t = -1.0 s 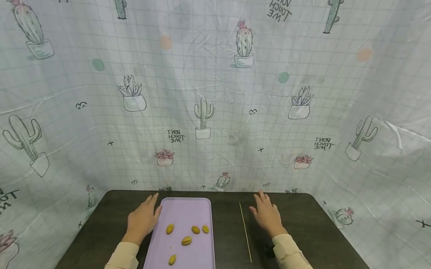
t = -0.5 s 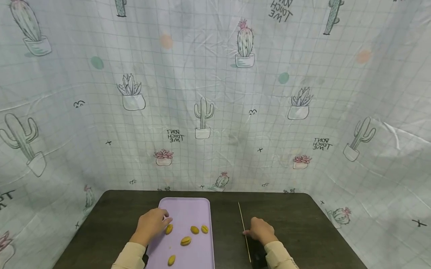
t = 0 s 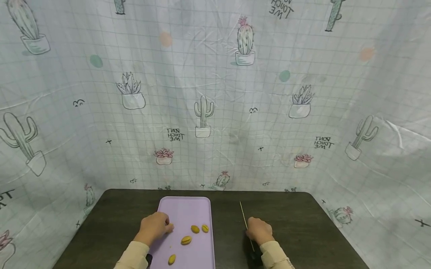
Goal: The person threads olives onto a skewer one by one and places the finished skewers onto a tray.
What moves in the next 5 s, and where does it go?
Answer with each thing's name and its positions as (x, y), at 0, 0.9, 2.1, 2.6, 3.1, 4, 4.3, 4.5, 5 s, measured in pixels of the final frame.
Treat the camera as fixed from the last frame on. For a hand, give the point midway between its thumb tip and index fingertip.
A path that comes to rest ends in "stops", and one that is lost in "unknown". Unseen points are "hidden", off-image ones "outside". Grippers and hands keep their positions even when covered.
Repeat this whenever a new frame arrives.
thin wooden skewer: (247, 229) (247, 217) (211, 211) (210, 212) (209, 213) (209, 213) (210, 213) (209, 213) (206, 216)
yellow-green olive: (168, 227) (170, 218) (176, 211) (176, 212) (175, 212) (174, 209) (175, 208) (175, 210) (174, 212)
left hand: (179, 226) (181, 219) (188, 211) (188, 211) (188, 211) (185, 207) (186, 207) (187, 208) (187, 211)
right hand: (256, 230) (258, 221) (238, 210) (237, 211) (237, 213) (236, 215) (238, 214) (237, 215) (235, 218)

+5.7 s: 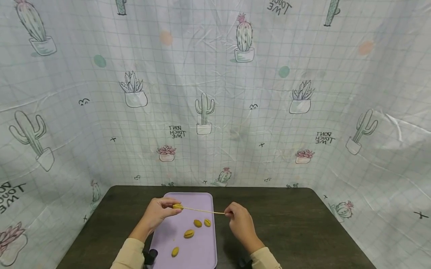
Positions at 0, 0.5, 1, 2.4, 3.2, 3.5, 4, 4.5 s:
thin wooden skewer: (205, 211) (204, 210) (200, 209) (197, 208) (195, 206) stops
yellow-green olive: (177, 206) (180, 205) (180, 204) (184, 204) (186, 204) (187, 203) (189, 204) (192, 205)
left hand: (189, 205) (192, 204) (192, 203) (196, 204) (197, 203) (199, 202) (201, 204) (204, 203)
right hand: (234, 213) (233, 212) (229, 212) (227, 213) (225, 212) stops

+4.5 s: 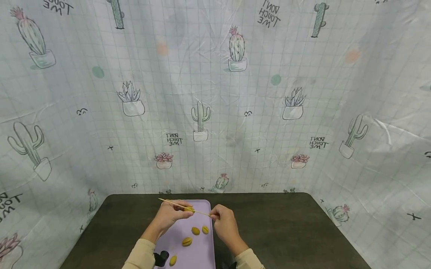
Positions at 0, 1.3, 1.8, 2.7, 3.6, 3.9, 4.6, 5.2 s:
thin wooden skewer: (190, 209) (189, 209) (192, 208) (198, 210) (203, 212) (205, 213) (203, 216) (200, 216)
yellow-green olive: (189, 210) (194, 212) (198, 212) (204, 214) (209, 216) (210, 217) (208, 219) (205, 220)
yellow-green olive: (187, 241) (187, 241) (187, 240) (187, 226) (173, 202) (172, 201) (173, 204) (176, 205)
left hand: (201, 208) (204, 212) (195, 236) (196, 226) (183, 201) (182, 200) (184, 202) (186, 204)
right hand: (219, 215) (217, 214) (220, 214) (226, 216) (231, 218) (232, 218) (230, 221) (229, 222)

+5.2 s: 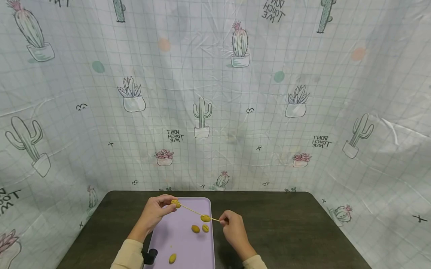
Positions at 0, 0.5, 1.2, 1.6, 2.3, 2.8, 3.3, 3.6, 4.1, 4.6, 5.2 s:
thin wooden skewer: (201, 214) (198, 212) (196, 211) (194, 210) (193, 208) (190, 209) (191, 209) (192, 210) (191, 211) (191, 211) (195, 212)
yellow-green olive: (205, 218) (203, 216) (202, 214) (200, 213) (198, 213) (196, 213) (195, 213) (197, 214) (196, 214) (196, 215) (200, 215)
yellow-green olive: (176, 203) (176, 203) (180, 203) (182, 204) (185, 206) (185, 208) (186, 208) (187, 210) (186, 210) (186, 211) (191, 212)
yellow-green olive: (172, 259) (172, 259) (172, 259) (172, 259) (172, 259) (172, 259) (172, 259) (172, 259) (172, 259) (174, 256) (166, 204)
left hand: (186, 202) (186, 200) (190, 202) (192, 203) (195, 205) (195, 208) (196, 206) (193, 218) (186, 248) (182, 255) (176, 202)
right hand: (229, 221) (227, 218) (225, 217) (224, 218) (222, 216) (219, 217) (219, 216) (220, 218) (219, 217) (219, 218) (223, 219)

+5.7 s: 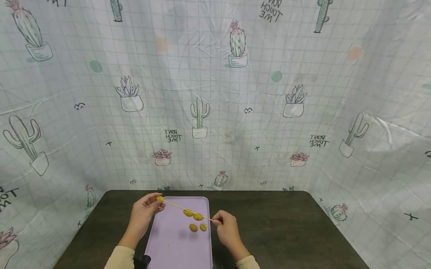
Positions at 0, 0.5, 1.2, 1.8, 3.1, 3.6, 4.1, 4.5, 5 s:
yellow-green olive: (160, 200) (161, 199) (163, 200) (163, 201) (165, 206) (165, 208) (168, 208) (170, 209) (171, 210)
left hand: (170, 197) (170, 197) (173, 200) (172, 200) (170, 202) (171, 204) (173, 205) (175, 206) (177, 207)

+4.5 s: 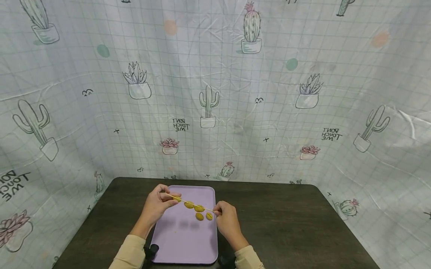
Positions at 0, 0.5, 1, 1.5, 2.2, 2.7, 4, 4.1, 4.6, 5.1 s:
thin wooden skewer: (194, 205) (193, 206) (194, 205) (206, 198) (207, 199) (210, 201) (207, 207) (207, 208) stops
yellow-green olive: (199, 208) (198, 208) (199, 208) (211, 202) (212, 203) (215, 205) (212, 210) (212, 211) stops
yellow-green olive: (189, 205) (188, 205) (190, 205) (202, 197) (203, 198) (206, 200) (202, 207) (202, 207) stops
yellow-green olive: (177, 199) (178, 200) (181, 200) (194, 192) (195, 193) (198, 195) (193, 204) (193, 204) stops
yellow-green olive: (199, 217) (199, 217) (199, 217) (199, 217) (198, 215) (178, 196) (178, 197) (178, 198) (179, 201) (181, 202)
left hand: (182, 196) (184, 198) (188, 195) (201, 210) (206, 217) (189, 196) (188, 198) (189, 199) (190, 202) (192, 202)
right hand: (223, 211) (222, 211) (223, 211) (233, 207) (234, 208) (237, 209) (235, 212) stops

